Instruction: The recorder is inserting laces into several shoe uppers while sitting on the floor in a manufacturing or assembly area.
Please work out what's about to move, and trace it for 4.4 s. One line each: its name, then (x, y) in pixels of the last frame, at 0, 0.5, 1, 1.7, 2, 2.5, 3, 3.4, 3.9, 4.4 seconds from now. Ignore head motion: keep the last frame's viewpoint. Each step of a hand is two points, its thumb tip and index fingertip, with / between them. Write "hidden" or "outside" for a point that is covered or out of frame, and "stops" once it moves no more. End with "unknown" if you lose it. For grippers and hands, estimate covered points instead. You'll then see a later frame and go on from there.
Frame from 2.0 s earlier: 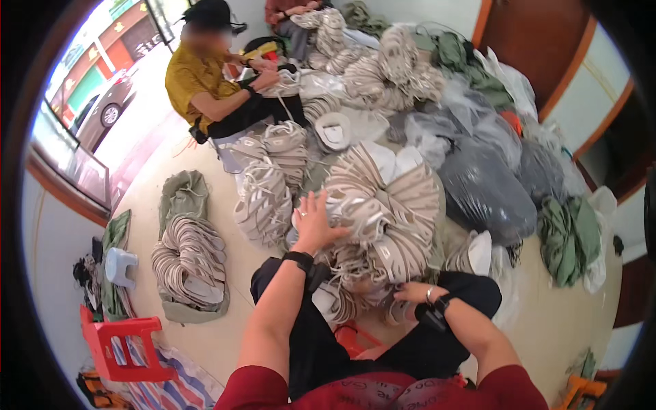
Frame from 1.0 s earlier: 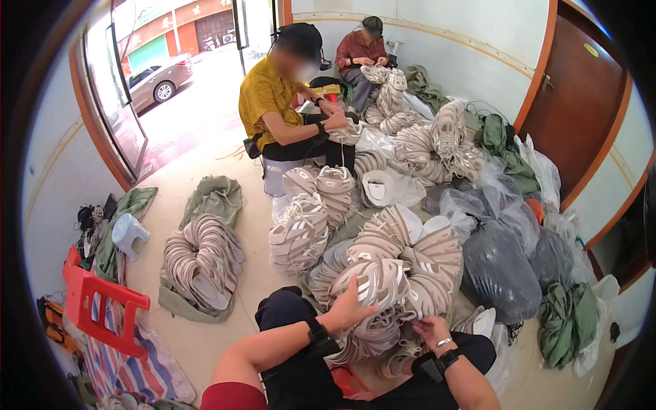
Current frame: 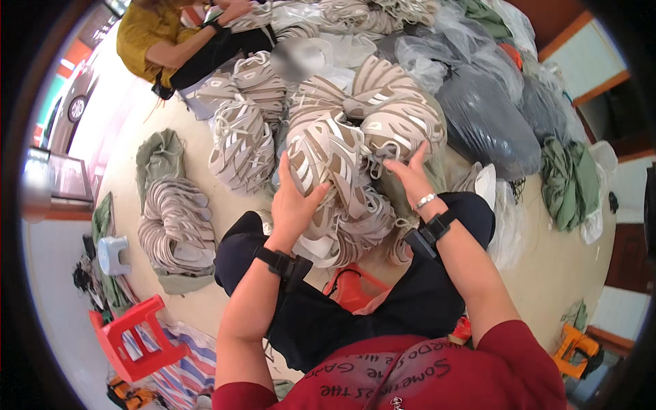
large tied bundle of beige shoe uppers: (359, 133) (374, 129) (360, 135) (339, 136) (337, 138) (335, 146) (331, 141) (338, 136) stops
left hand: (326, 187)/(286, 156) (324, 177)/(340, 148) (315, 185)/(313, 138) (293, 195)/(277, 154) (294, 189)/(284, 150) (301, 188)/(291, 152) (307, 192)/(309, 162) (323, 182)/(325, 156) (317, 167)/(311, 153) (316, 162)/(306, 159)
right hand: (387, 160)/(423, 142) (360, 156)/(410, 145) (371, 156)/(414, 135) (356, 161)/(394, 122) (362, 178)/(398, 146) (351, 197)/(349, 193) (358, 159)/(354, 154) (379, 150)/(373, 143) (347, 180)/(352, 153) (339, 195)/(340, 161)

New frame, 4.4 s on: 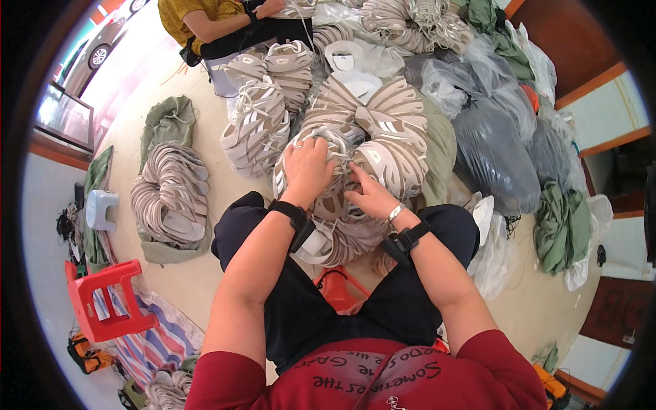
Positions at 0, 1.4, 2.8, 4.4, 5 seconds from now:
left hand: (332, 157)/(323, 152) (296, 131)/(305, 132) (324, 178)/(337, 166) (354, 181)/(356, 150) (351, 180)/(350, 162)
right hand: (346, 195)/(353, 163) (356, 199)/(352, 184) (361, 182)/(362, 168) (363, 188)/(358, 184) (371, 183)/(366, 187)

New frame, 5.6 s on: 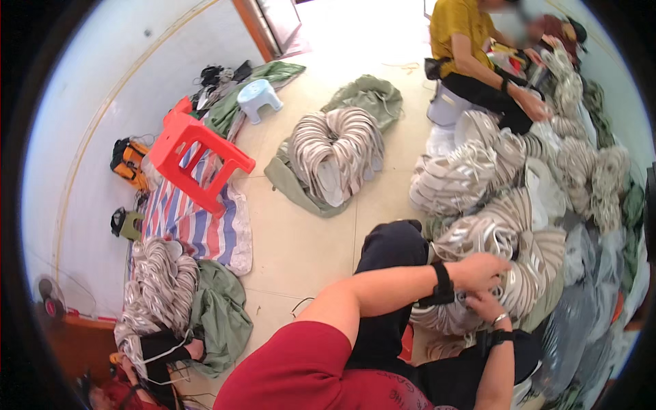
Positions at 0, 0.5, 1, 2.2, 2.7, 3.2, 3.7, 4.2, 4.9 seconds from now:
left hand: (494, 282)/(506, 268) (410, 251)/(413, 236) (401, 242)/(399, 236) (397, 239)/(396, 235) (401, 243)/(400, 238) (401, 244)/(401, 238) (396, 247)/(398, 241) (396, 250)/(403, 243) (415, 251)/(422, 249)
right hand: (469, 300)/(467, 296) (472, 294)/(471, 299) (475, 291)/(475, 294) (462, 286)/(464, 287) (464, 290)/(463, 290) (465, 289)/(466, 292) (452, 292)/(450, 293) (439, 297)/(439, 293) (448, 325)/(450, 316)

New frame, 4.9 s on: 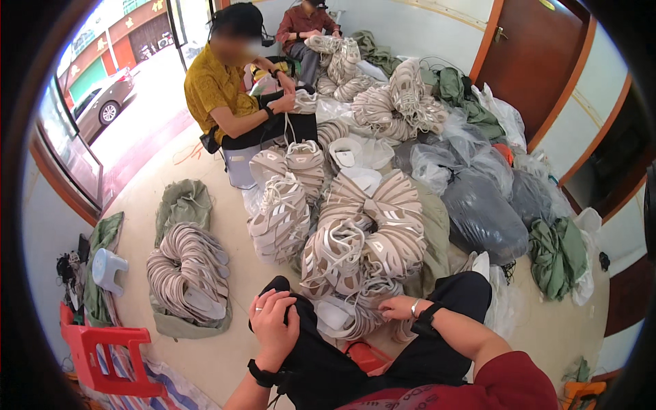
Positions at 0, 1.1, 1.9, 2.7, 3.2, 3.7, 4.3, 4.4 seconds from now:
left hand: (290, 308)/(292, 302) (360, 260)/(361, 249) (347, 263)/(352, 248) (367, 259)/(367, 238) (381, 253)/(370, 245) (373, 250)/(369, 246) (370, 252)/(366, 251) (370, 252)/(364, 251)
right hand: (383, 315)/(379, 308) (405, 242)/(403, 225) (399, 249)/(400, 226) (396, 253)/(392, 229) (396, 252)/(397, 229) (393, 252)/(395, 230) (388, 250)/(392, 228) (387, 250)/(392, 228)

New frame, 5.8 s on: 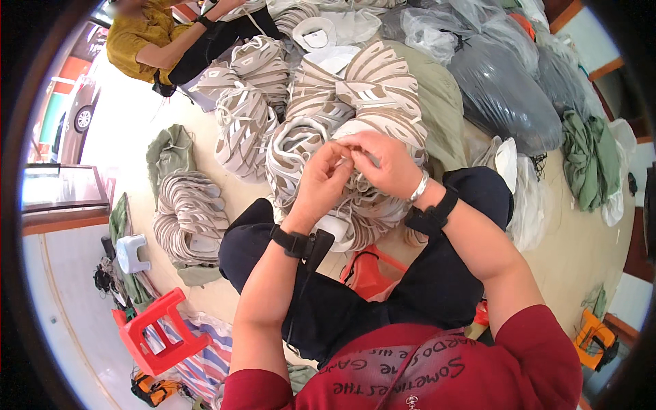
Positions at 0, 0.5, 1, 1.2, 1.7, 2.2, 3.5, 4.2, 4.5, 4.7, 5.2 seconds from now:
large tied bundle of beige shoe uppers: (346, 118) (346, 121) (340, 125) (336, 129) (341, 122) (349, 119) (346, 120) (347, 122) (345, 118) (336, 124) (351, 119)
left hand: (347, 163)/(351, 160) (281, 150)/(285, 141) (328, 206)/(342, 198) (329, 198)/(334, 190) (316, 171)/(310, 145) (314, 162)/(301, 145) (350, 150)/(350, 150) (355, 156)/(352, 155) (346, 147)/(344, 145) (316, 149)/(312, 140) (301, 174)/(276, 157)
right hand: (358, 153)/(345, 139) (349, 198)/(342, 186) (350, 164)/(339, 154) (350, 203)/(348, 201) (348, 208)/(333, 188) (364, 190)/(357, 164) (373, 165)/(367, 142) (373, 177)/(366, 148) (370, 178)/(361, 152) (370, 191)/(356, 171) (380, 184)/(377, 175)

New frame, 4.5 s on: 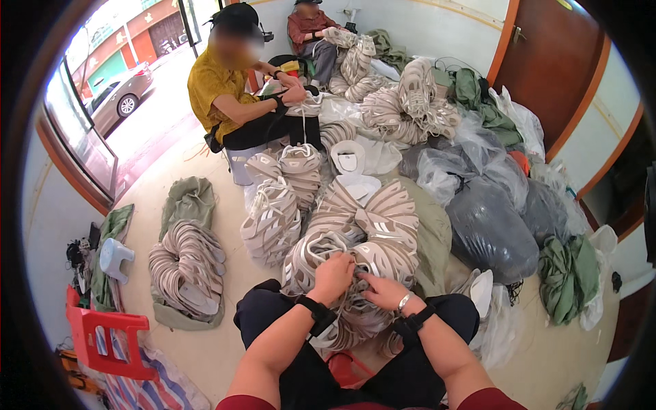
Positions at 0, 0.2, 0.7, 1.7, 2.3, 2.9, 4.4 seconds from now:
large tied bundle of beige shoe uppers: (355, 241) (347, 244) (358, 243) (361, 242) (362, 249) (354, 251) (353, 256)
small stack of beige shoe uppers: (476, 290) (476, 290) (476, 290) (476, 290) (476, 290) (460, 306) (407, 340)
left hand: (350, 264)/(348, 262) (329, 260)/(328, 251) (307, 275)/(290, 255) (318, 283)/(294, 251) (306, 273)/(286, 251) (286, 275)/(271, 247) (328, 325)/(330, 304)
right hand: (363, 292)/(361, 271) (360, 303)/(352, 285) (369, 300)/(368, 293) (364, 298)/(364, 289) (364, 284)/(359, 268) (456, 317)/(478, 300) (451, 310)/(447, 283)

